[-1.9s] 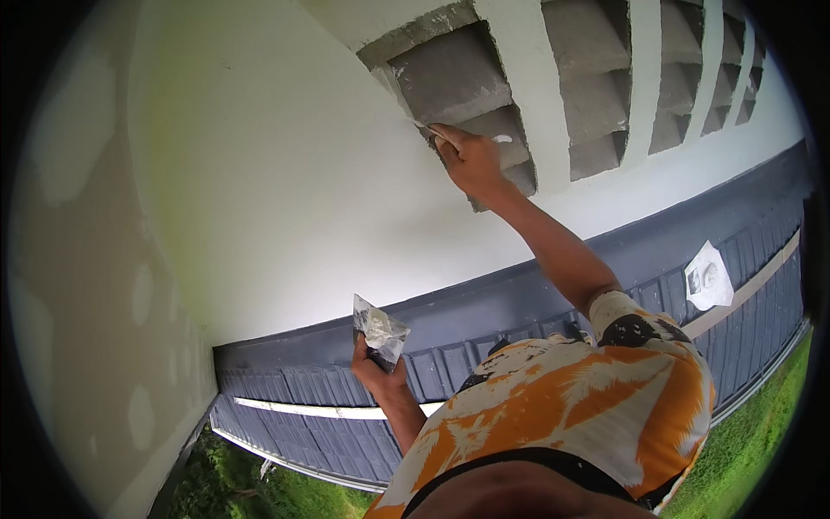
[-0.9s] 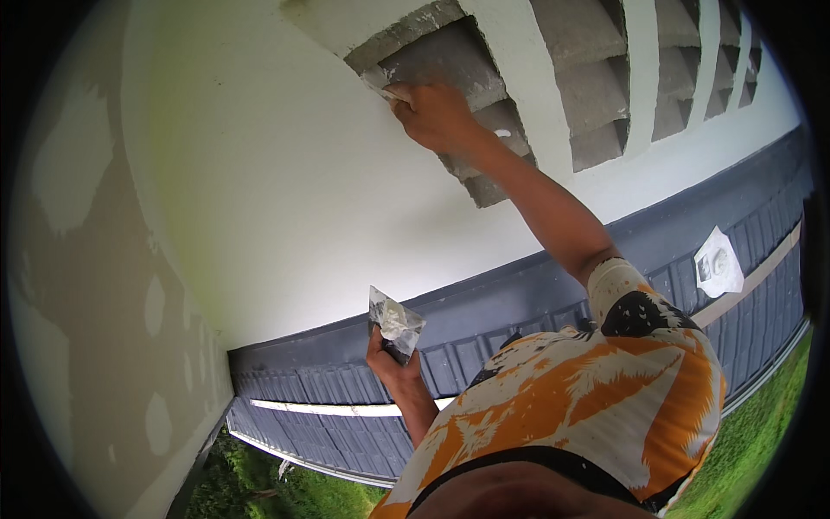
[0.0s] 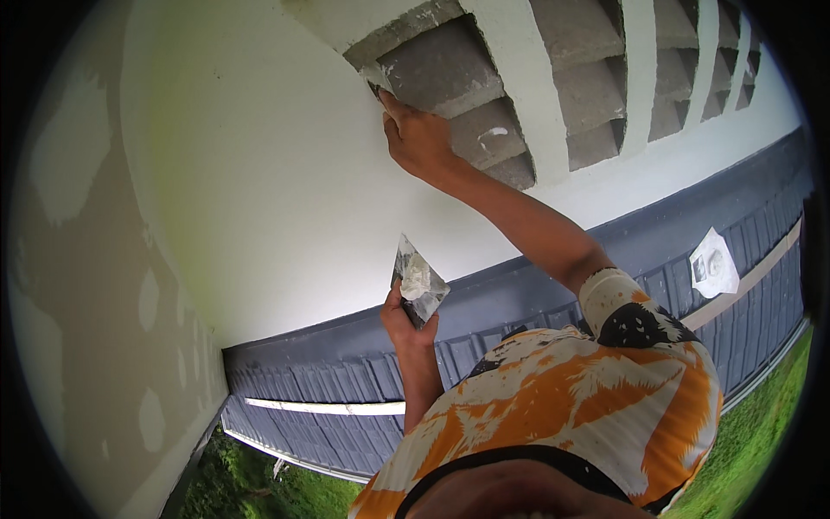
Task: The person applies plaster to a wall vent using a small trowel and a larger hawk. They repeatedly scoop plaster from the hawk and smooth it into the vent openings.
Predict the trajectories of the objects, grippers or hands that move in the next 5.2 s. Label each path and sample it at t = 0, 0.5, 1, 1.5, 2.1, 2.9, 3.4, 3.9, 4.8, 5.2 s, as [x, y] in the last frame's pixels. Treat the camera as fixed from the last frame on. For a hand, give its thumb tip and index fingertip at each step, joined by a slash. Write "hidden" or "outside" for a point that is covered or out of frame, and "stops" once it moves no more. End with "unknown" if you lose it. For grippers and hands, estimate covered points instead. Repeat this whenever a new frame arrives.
small putty knife: [379, 91] [384, 81] [393, 87] [400, 87] [406, 100] [407, 67] [413, 69] [427, 87] [426, 229] [415, 76]
metal plaster hawk plate: [418, 282] [412, 294] [412, 297] [412, 300] [410, 295] [391, 282] [401, 304] [405, 304] [403, 250] [390, 269]
left hand: [400, 283]/[407, 273] [395, 295]/[401, 283] [395, 297]/[401, 285] [396, 300]/[402, 289] [395, 297]/[400, 287] [381, 282]/[384, 280] [388, 307]/[392, 301] [394, 306]/[397, 300] [393, 257]/[402, 239] [385, 272]/[391, 252]
right hand: [393, 117]/[385, 98] [408, 97]/[394, 82] [412, 99]/[399, 88] [414, 93]/[401, 83] [420, 114]/[408, 103] [423, 79]/[410, 64] [426, 80]/[417, 67] [445, 106]/[432, 91] [461, 227]/[433, 223] [435, 89]/[423, 76]

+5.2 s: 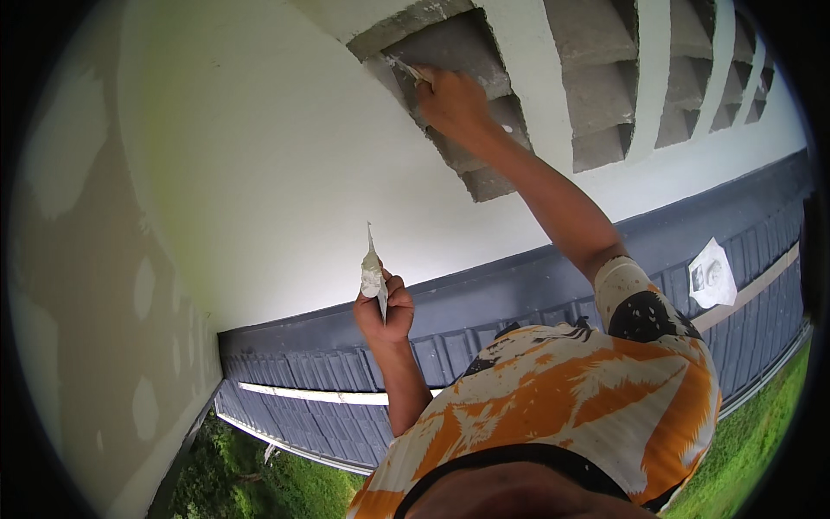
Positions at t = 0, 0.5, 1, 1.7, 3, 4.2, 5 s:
small putty knife: [407, 70] [382, 97] [432, 61] [422, 109] [392, 88] [426, 121] [413, 101]
metal plaster hawk plate: [373, 275] [374, 298] [357, 305] [376, 303] [416, 299] [376, 292] [373, 285]
left hand: [368, 278]/[375, 257] [369, 302]/[373, 282] [351, 309]/[355, 291] [371, 306]/[374, 300] [407, 305]/[410, 290] [368, 294]/[372, 287] [357, 283]/[364, 275]
right hand: [428, 85]/[416, 70] [398, 128]/[380, 102] [438, 75]/[428, 63] [433, 119]/[421, 107] [411, 109]/[398, 90] [443, 139]/[431, 123] [433, 139]/[416, 124]

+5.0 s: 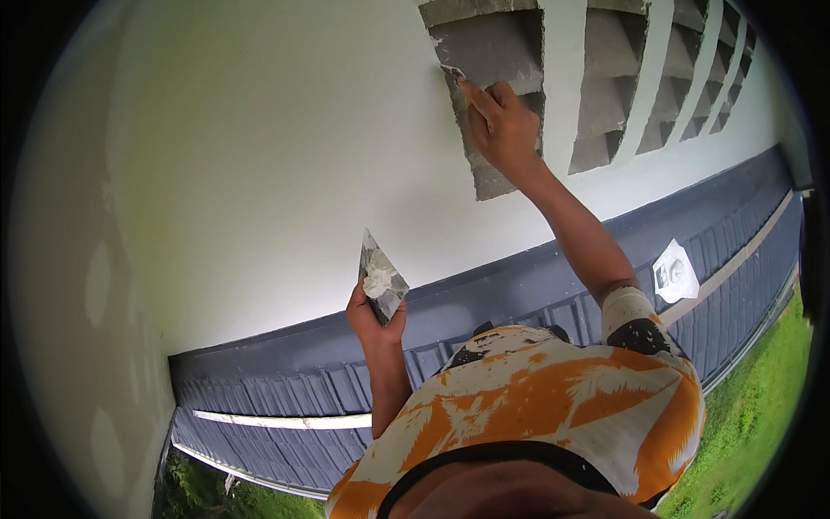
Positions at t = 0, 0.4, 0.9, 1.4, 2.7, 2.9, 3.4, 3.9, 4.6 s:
small putty knife: [458, 77] [476, 190] [502, 180] [541, 31] [506, 25] [500, 25] [495, 24] [490, 22] [505, 23]
metal plaster hawk plate: [381, 279] [408, 211] [426, 205] [414, 256] [384, 299] [384, 301] [382, 302] [369, 299] [367, 296]
left hand: [362, 278]/[370, 268] [368, 207]/[376, 192] [387, 197]/[394, 181] [384, 245]/[390, 231] [356, 297]/[364, 282] [358, 299]/[364, 284] [357, 298]/[363, 284] [345, 294]/[353, 280] [342, 293]/[350, 278]
right hand: [470, 118]/[459, 99] [512, 190]/[490, 175] [533, 174]/[521, 161] [546, 35]/[555, 40] [519, 44]/[506, 23] [512, 46]/[502, 27] [501, 48]/[505, 41] [491, 48]/[500, 28] [512, 50]/[515, 27]

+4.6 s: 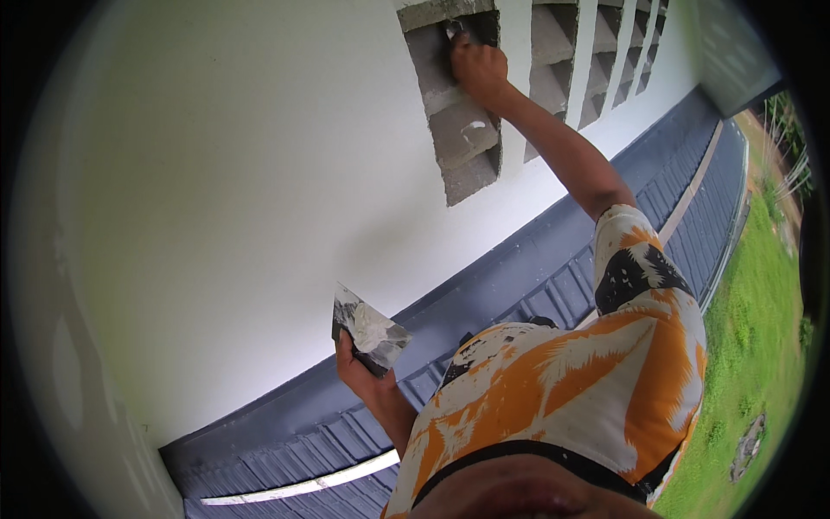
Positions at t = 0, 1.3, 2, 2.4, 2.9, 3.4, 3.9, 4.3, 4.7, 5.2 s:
small putty knife: [455, 31] [448, 33] [439, 39] [442, 37] [447, 32] [435, 35] [446, 33] [448, 29] [452, 28] [445, 33]
metal plaster hawk plate: [368, 332] [377, 316] [378, 320] [382, 317] [383, 316] stops
left hand: [342, 335]/[345, 318] [348, 319]/[353, 301] [351, 320]/[354, 303] [355, 318]/[359, 303] [355, 312]/[359, 298] [356, 315]/[361, 299] [353, 314]/[360, 296] [357, 312]/[363, 297] stops
right hand: [464, 56]/[464, 34] [462, 58]/[460, 34] [456, 62]/[459, 54] [458, 62]/[459, 45] [447, 55]/[451, 35] [446, 64]/[453, 49] [455, 57]/[460, 46] [456, 59]/[458, 41] stops

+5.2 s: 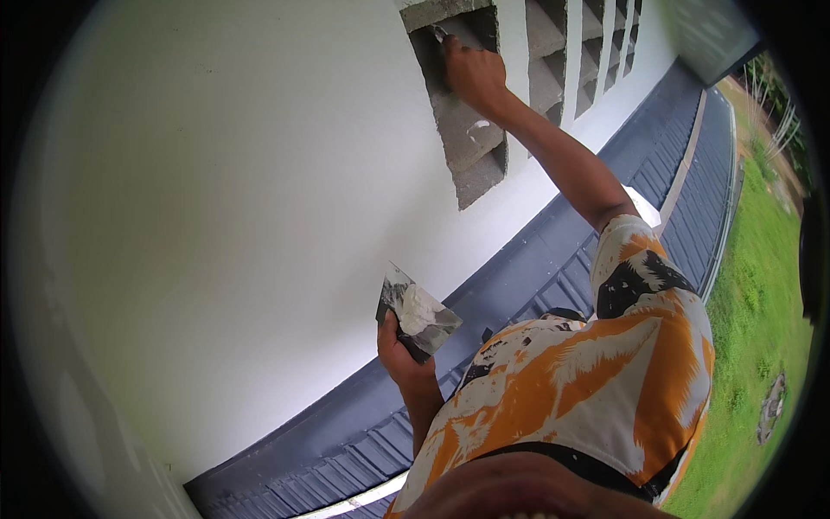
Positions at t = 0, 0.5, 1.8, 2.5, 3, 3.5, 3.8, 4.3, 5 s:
small putty knife: [442, 36] [457, 26] [469, 83] [484, 43] [497, 56] [512, 64] [513, 89] [477, 94] [491, 121]
metal plaster hawk plate: [415, 314] [415, 314] [407, 323] [407, 331] [412, 335] [414, 333] [412, 337] [399, 337] [399, 340]
left hand: [386, 315]/[393, 298] [388, 313]/[394, 297] [382, 322]/[387, 304] [383, 334]/[387, 318] [387, 338]/[390, 322] [388, 339]/[391, 323] [387, 342]/[389, 328] [378, 338]/[382, 323] [377, 341]/[381, 326]
right hand: [460, 58]/[459, 41] [471, 52]/[473, 38] [483, 105]/[482, 86] [497, 51]/[495, 45] [504, 63]/[510, 58] [512, 74]/[518, 76] [511, 104]/[515, 96] [482, 103]/[490, 101] [499, 127]/[504, 128]

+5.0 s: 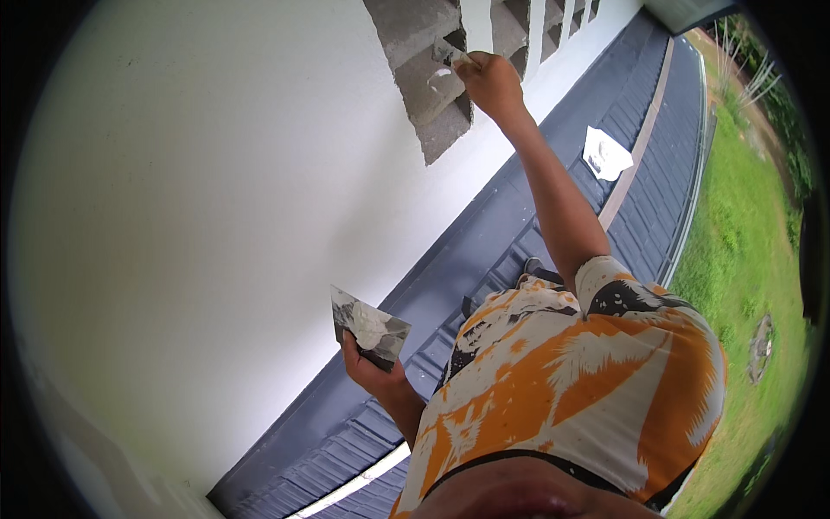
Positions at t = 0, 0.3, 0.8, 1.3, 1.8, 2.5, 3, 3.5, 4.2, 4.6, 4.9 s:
small putty knife: [451, 56] [481, 12] [445, 18] [441, 17] [404, 51] [381, 13] [406, 39] outside [369, 1] [372, 9] [418, 51]
metal plaster hawk plate: [368, 328] [359, 335] [381, 329] [414, 334] [419, 317] [396, 324] [394, 328] [401, 324] [405, 327] [406, 325] [391, 316]
left hand: [344, 334]/[345, 315] [337, 343]/[338, 325] [360, 340]/[360, 322] [389, 344]/[387, 323] [392, 328]/[387, 309] [374, 334]/[376, 315] [372, 338]/[372, 318] [379, 337]/[377, 316] [382, 338]/[380, 318] [382, 335]/[381, 316] [363, 329]/[355, 307]
right hand: [462, 62]/[468, 63] [494, 13]/[490, 6] [461, 9]/[455, 0] [462, 12]/[459, 11] [429, 38]/[430, 38] [392, 25]/[386, 41] [412, 46]/[413, 64] [418, 21]/[402, 7] [390, 7]/[386, 2] [401, 8]/[391, 4] [444, 44]/[431, 40]

